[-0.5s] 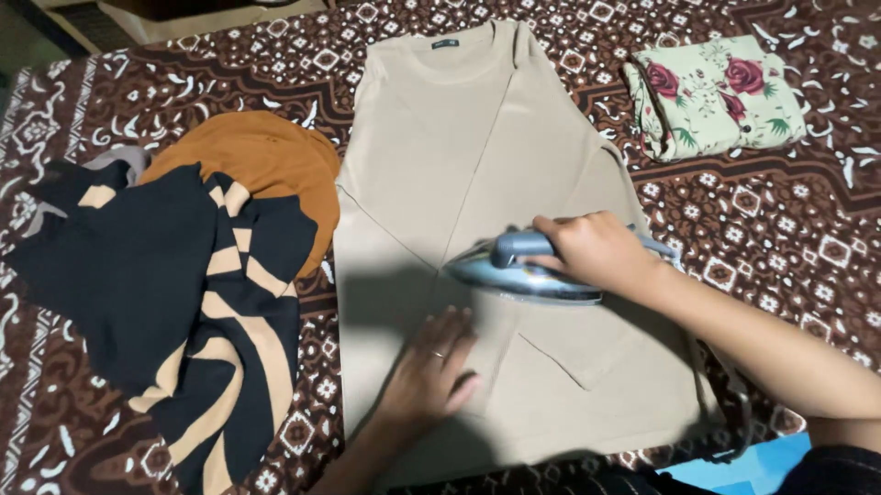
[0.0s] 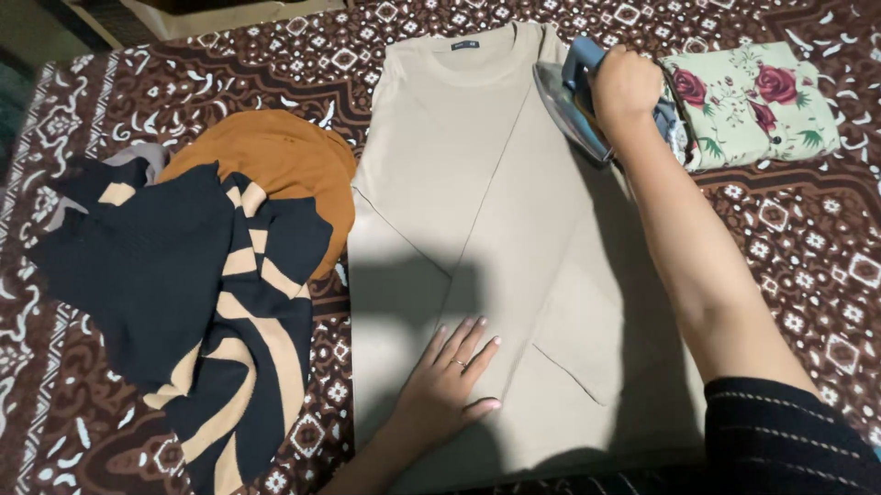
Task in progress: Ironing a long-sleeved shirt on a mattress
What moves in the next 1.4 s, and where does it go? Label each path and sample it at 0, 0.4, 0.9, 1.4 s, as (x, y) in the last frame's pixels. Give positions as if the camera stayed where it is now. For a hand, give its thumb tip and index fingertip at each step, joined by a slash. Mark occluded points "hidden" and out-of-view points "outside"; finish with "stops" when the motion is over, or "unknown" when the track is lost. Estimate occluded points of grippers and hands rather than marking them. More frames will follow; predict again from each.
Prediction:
blue clothes iron: (584, 104) (599, 165) (577, 154) (561, 162)
left hand: (502, 409)/(496, 342) (500, 410)/(493, 344) (421, 333)/(411, 333) (432, 340)/(423, 343)
right hand: (589, 75)/(618, 70) (609, 137)/(639, 127) (588, 123)/(602, 104) (578, 133)/(584, 125)

